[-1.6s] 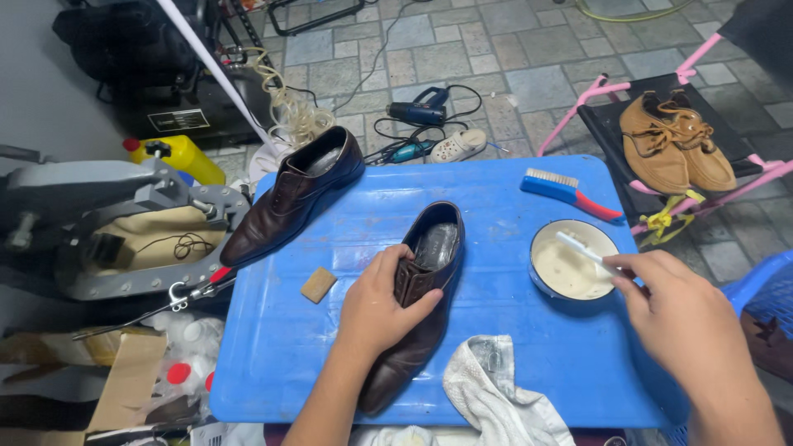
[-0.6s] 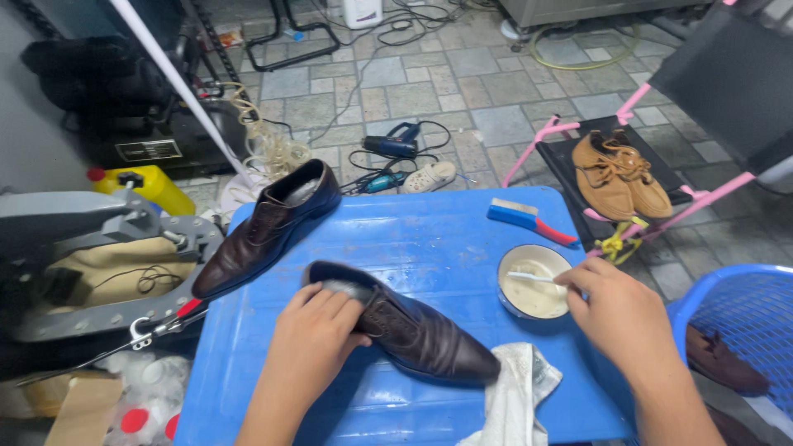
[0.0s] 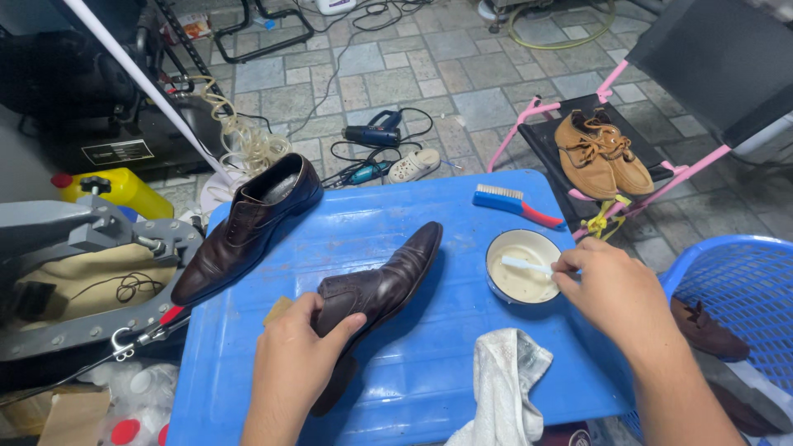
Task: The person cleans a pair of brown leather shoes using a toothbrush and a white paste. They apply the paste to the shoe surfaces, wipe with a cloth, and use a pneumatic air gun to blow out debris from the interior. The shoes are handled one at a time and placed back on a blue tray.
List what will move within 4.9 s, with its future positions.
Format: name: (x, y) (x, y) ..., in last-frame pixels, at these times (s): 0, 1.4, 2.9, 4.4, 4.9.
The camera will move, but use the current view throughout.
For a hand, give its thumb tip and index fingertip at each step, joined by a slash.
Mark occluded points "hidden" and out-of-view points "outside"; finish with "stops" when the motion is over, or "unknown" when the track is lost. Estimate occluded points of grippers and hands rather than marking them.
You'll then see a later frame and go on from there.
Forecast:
dark brown leather dress shoe: (375, 297) (353, 313) (350, 309) (342, 298) (340, 302)
white toothbrush: (538, 269) (425, 292) (450, 275) (381, 303) (394, 293)
left hand: (360, 318)/(320, 313) (369, 355)/(342, 356) (344, 327)/(329, 354) (296, 302)/(301, 313) (342, 319)/(334, 337)
right hand: (560, 280)/(563, 274) (439, 322)/(431, 296) (454, 308)/(455, 286) (408, 333)/(398, 312) (409, 320)/(405, 302)

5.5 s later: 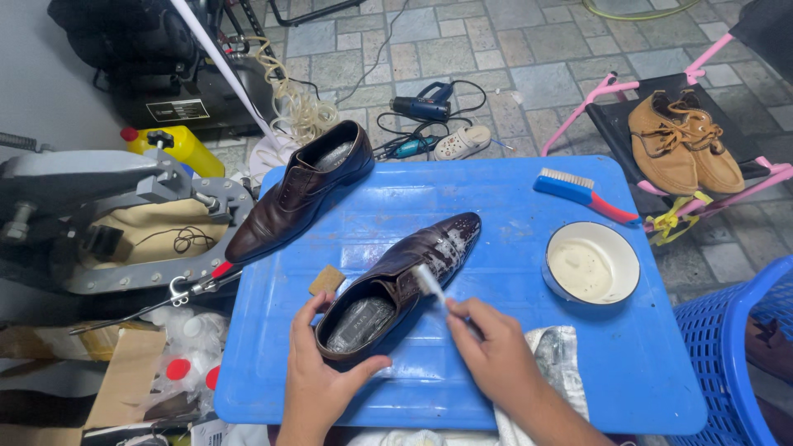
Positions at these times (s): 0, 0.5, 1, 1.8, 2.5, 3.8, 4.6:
white toothbrush: (439, 292) (444, 283) (436, 289) (422, 307) (431, 279) (610, 274) (499, 263)
left hand: (388, 357)/(320, 293) (383, 348)/(326, 295) (384, 349)/(327, 295) (361, 344)/(325, 299) (341, 339)/(321, 302) (313, 319)/(319, 306) (328, 316)/(329, 306)
right hand: (451, 319)/(450, 306) (454, 316)/(454, 305) (448, 315)/(446, 303) (441, 328)/(439, 314) (436, 317)/(435, 306) (621, 278)/(625, 284) (516, 294)/(515, 276)

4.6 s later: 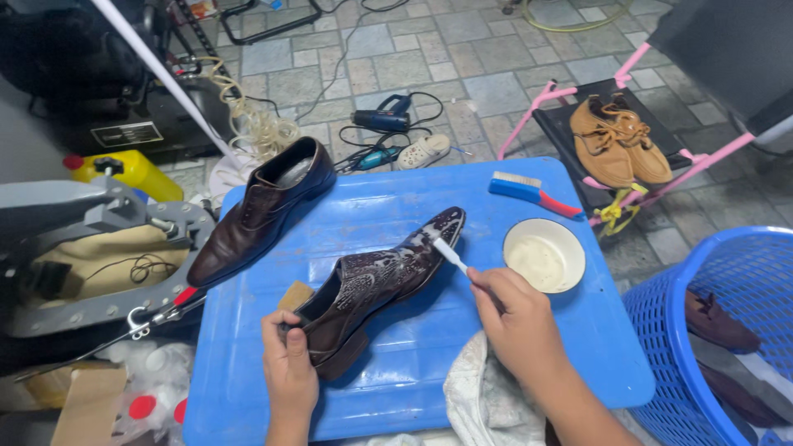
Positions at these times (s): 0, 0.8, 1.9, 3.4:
dark brown leather dress shoe: (372, 287) (370, 280) (370, 277) (369, 268)
white toothbrush: (458, 261) (388, 305) (395, 295) (359, 334)
left hand: (295, 329)/(296, 320) (288, 322)/(296, 317) (285, 322)/(298, 317) (373, 358)/(303, 319)
right hand: (477, 290)/(475, 273) (406, 328)/(404, 319) (432, 305)/(409, 295) (387, 361)/(371, 341)

